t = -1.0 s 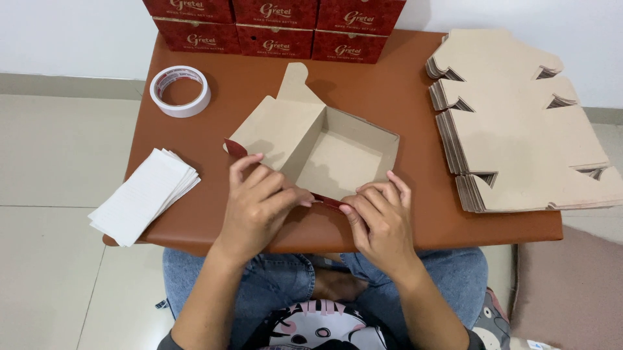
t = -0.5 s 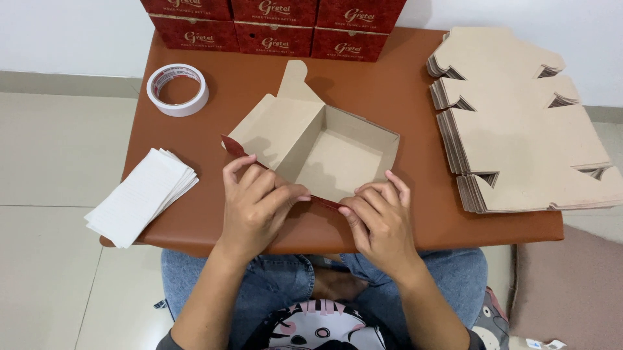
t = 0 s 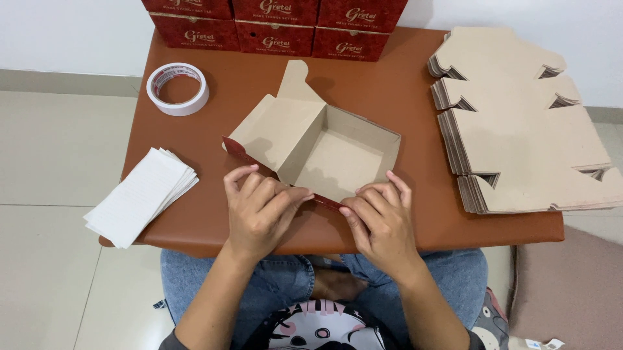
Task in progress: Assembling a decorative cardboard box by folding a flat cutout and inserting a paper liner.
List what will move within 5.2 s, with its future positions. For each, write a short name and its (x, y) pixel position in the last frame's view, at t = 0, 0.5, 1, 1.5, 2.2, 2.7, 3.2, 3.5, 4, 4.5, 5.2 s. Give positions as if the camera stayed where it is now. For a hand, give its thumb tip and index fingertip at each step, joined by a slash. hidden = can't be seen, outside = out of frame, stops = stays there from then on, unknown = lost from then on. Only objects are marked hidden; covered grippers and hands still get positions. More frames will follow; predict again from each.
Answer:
decorative cardboard box: (321, 151) (322, 151) (329, 155) (335, 152) (335, 143) stops
white paper liner: (137, 198) (137, 198) (137, 198) (137, 198) (137, 198) (135, 184) (131, 185) (151, 202) (259, 217) (388, 150) (443, 139)
left hand: (308, 190)/(309, 191) (327, 198)/(331, 201) (284, 171)/(290, 164) (281, 168)/(294, 158) (95, 207)/(77, 205) (102, 203)/(93, 198) (95, 202)/(85, 200) (103, 207)/(103, 206) (213, 213)/(215, 203) (343, 134)/(347, 123) (432, 112)/(458, 89)
right hand: (340, 205)/(341, 206) (338, 207)/(341, 207) (367, 204)/(362, 201) (359, 201)/(356, 201) (176, 175)/(172, 150) (184, 160)/(191, 157) (182, 164)/(189, 165) (207, 200)/(214, 200) (309, 243)/(313, 239) (434, 163)/(436, 154) (451, 145)/(442, 121)

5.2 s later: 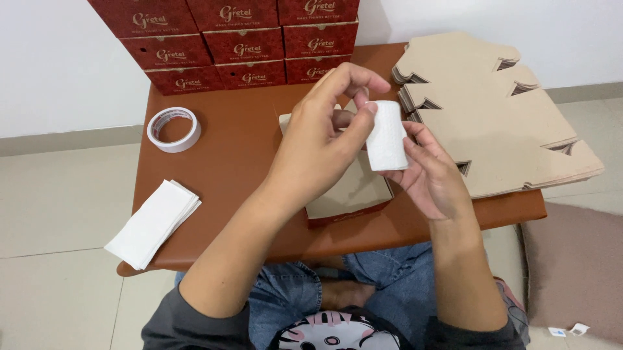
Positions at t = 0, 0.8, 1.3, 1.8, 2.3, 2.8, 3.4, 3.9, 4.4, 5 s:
decorative cardboard box: (349, 187) (349, 187) (349, 187) (349, 187) (330, 150) (332, 166) (334, 185) stops
white paper liner: (386, 136) (340, 181) (337, 185) (332, 186) (332, 186) (332, 186) hidden hidden hidden hidden
left hand: (365, 115)/(380, 93) (304, 170)/(315, 171) (302, 190)/(304, 184) (272, 110)/(260, 115) (268, 91)/(266, 91) (295, 165)/(278, 118) (293, 215)/(298, 165) (305, 226)/(309, 203) (307, 237)/(305, 215) (304, 233)/(302, 220)
right hand: (409, 142)/(400, 122) (363, 159)/(356, 161) (368, 166)/(365, 169) (384, 100)/(384, 107) (385, 91)/(379, 83) (389, 155)/(388, 118) (392, 181)/(374, 169) (368, 222)/(369, 202) (370, 226)/(369, 210) (371, 226)/(374, 217)

